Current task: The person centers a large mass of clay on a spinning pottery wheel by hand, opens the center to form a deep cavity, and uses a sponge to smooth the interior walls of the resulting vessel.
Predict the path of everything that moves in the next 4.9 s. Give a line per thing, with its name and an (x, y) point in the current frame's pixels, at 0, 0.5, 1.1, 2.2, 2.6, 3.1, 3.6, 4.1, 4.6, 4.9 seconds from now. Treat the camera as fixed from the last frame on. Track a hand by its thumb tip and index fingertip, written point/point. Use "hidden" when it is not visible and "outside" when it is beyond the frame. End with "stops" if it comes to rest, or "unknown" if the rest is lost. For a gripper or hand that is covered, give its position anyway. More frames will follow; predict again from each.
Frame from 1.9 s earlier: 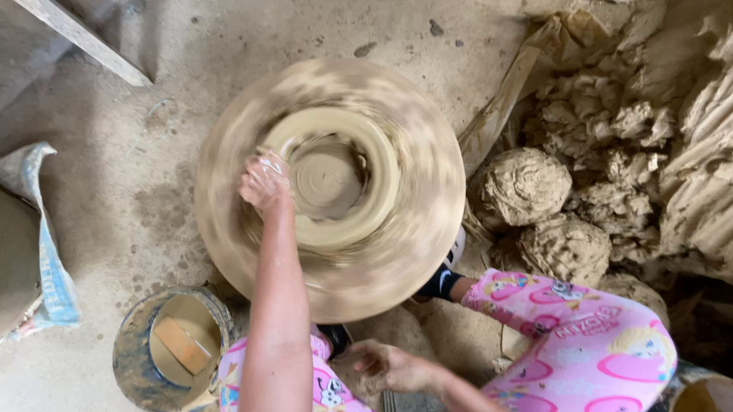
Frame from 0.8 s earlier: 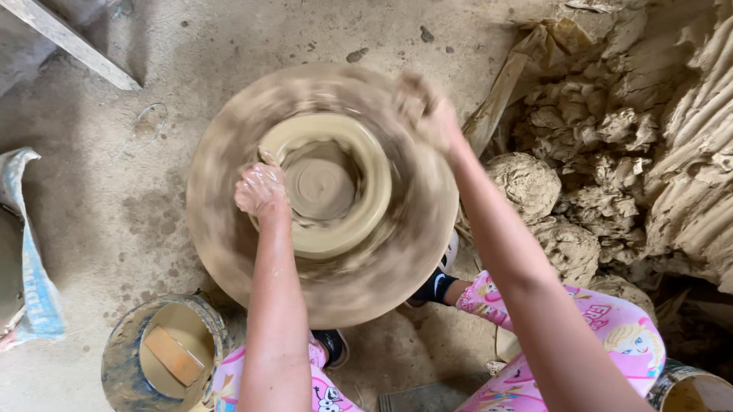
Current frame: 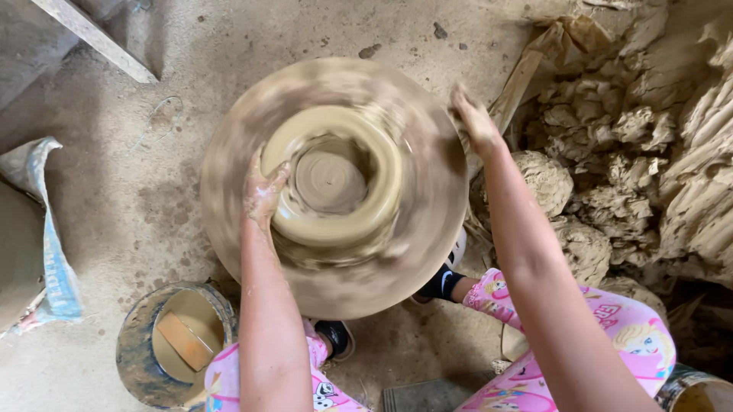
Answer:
left hand: (290, 167)/(265, 144) (297, 172)/(269, 147) (296, 168)/(266, 149) (294, 169)/(259, 152) (293, 166)/(264, 145) (290, 173)/(255, 149) (296, 170)/(258, 136) (293, 172)/(254, 137) (291, 174)/(247, 135) (291, 178)/(241, 135)
right hand: (455, 99)/(464, 90) (395, 243)/(383, 213) (377, 362)/(360, 333) (451, 80)/(439, 83) (371, 350)/(361, 327) (454, 155)/(451, 154) (416, 125)/(421, 101) (367, 337)/(362, 319) (446, 181)/(435, 188) (373, 305)/(358, 284)

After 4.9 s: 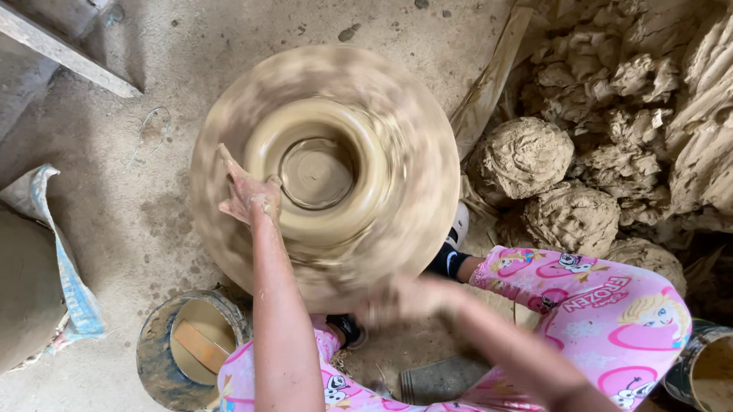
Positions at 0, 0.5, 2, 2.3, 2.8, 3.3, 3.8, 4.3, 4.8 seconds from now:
round pottery wheel: (325, 180) (325, 178) (319, 179) (319, 179) (319, 179) (320, 181) (306, 202) stops
wet clay vessel: (316, 171) (316, 169) (315, 166) (314, 170) (316, 164) (314, 166) (320, 167) (313, 161) (295, 192)
left hand: (276, 182)/(217, 146) (276, 184)/(212, 150) (274, 195)/(214, 160) (296, 172)/(268, 146) (310, 189)/(301, 169) (317, 187)/(303, 169) (316, 182)/(306, 167) (323, 185)/(311, 175) (244, 154)/(222, 91)
right hand: (371, 306)/(357, 283) (409, 263)/(412, 256) (385, 330)/(372, 318) (390, 327)/(376, 310) (416, 298)/(395, 278) (436, 120)/(447, 122) (398, 331)/(383, 311) (399, 327)/(390, 317) (448, 299)/(434, 273)

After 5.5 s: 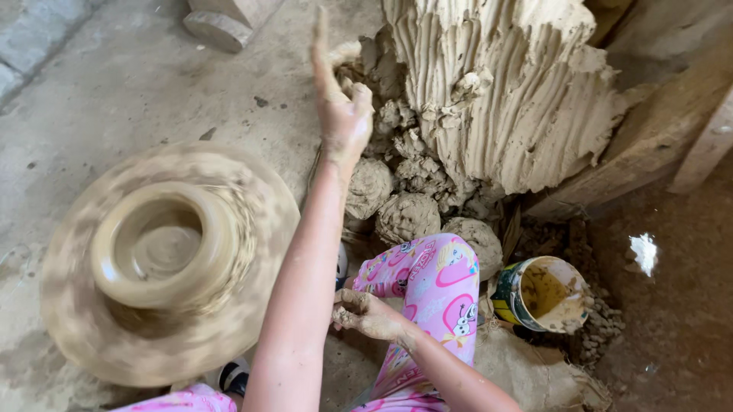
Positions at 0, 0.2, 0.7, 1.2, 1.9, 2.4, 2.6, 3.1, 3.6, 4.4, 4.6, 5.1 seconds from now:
left hand: (363, 81)/(311, 18) (286, 96)/(223, 57) (311, 144)/(278, 122) (133, 228)/(122, 222) (159, 392)/(167, 389) (178, 381)/(170, 379) (180, 382)/(171, 375) (180, 383)/(180, 386) (153, 408)/outside (239, 404)/(238, 406) outside outside
right hand: (336, 317)/(324, 307) (338, 327)/(324, 318) (351, 349)/(338, 349) (345, 326)/(335, 330) (373, 233)/(372, 218) (433, 216)/(432, 205) (445, 208)/(442, 198) (320, 189)/(306, 175) (213, 272)/(185, 264) (212, 275)/(186, 271) (213, 271)/(190, 265) (236, 253)/(210, 245)

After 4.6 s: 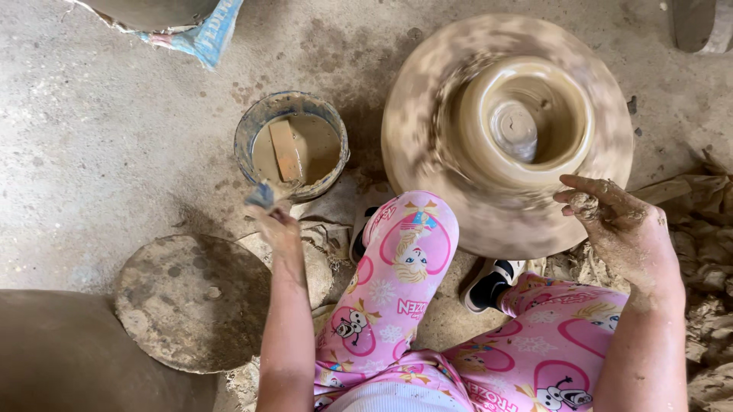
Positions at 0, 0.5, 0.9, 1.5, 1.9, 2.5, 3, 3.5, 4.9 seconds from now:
muddy blue sponge cloth: (263, 199) (269, 112) (283, 158) (295, 156) (292, 152) (277, 95) (273, 110) (280, 137) (487, 29)
left hand: (267, 210)/(268, 205) (280, 97)/(271, 83) (302, 154)/(296, 158) (299, 149)/(297, 153) (302, 144)/(300, 147) (243, 118)/(231, 114) (297, 154)/(296, 149) (295, 161)/(296, 158) outside
right hand: (570, 207)/(566, 178) (574, 211)/(570, 179) (565, 208)/(564, 178) (558, 208)/(558, 182) (498, 172)/(490, 141) (278, 129)/(265, 79) (277, 129)/(287, 90) (284, 146)/(279, 128) (617, 118)/(644, 106)

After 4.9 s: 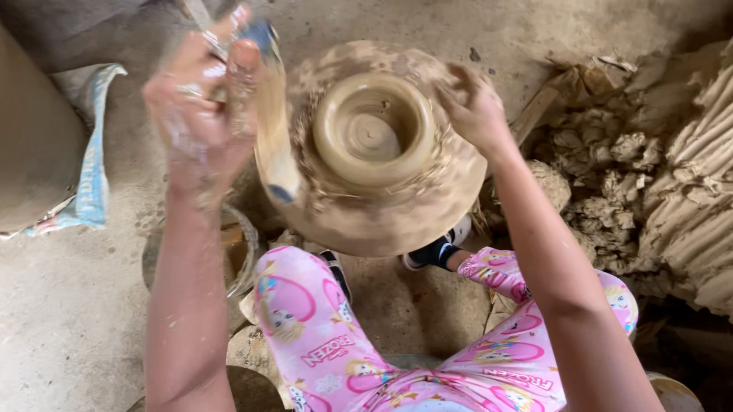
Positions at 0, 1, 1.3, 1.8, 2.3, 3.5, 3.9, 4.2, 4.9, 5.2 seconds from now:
round pottery wheel: (376, 149) (366, 170) (369, 162) (362, 171) (367, 163) (365, 170) (366, 165) (363, 171) (362, 176) (369, 166)
wet clay vessel: (373, 128) (368, 162) (364, 159) (367, 159) stops
muddy blue sponge cloth: (268, 109) (364, 127) (351, 131) stops
left hand: (256, 69)/(260, 67) (369, 130)/(358, 90) (348, 135)/(331, 102) (351, 128)/(333, 99) (346, 129)/(331, 103) stops
right hand: (434, 89)/(452, 66) (470, 132)/(468, 139) (393, 277)/(389, 268) (473, 115)/(472, 123) (422, 203)/(409, 194) (405, 255)/(412, 240) (476, 91)/(482, 95) (410, 251)/(407, 256) (405, 264)/(399, 253) (458, 147)/(457, 134)

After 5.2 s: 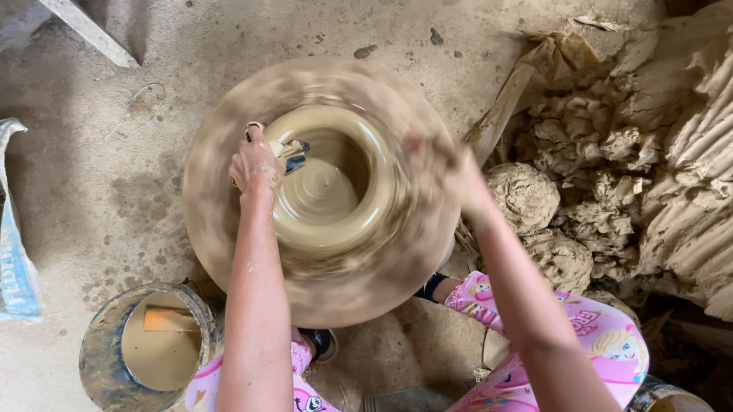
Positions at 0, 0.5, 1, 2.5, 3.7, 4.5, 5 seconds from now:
right hand: (419, 172)/(415, 148) (369, 355)/(357, 338) (453, 167)/(445, 171) (451, 126)/(446, 133) (381, 356)/(370, 344) (377, 359)/(364, 344) (456, 151)/(449, 148)

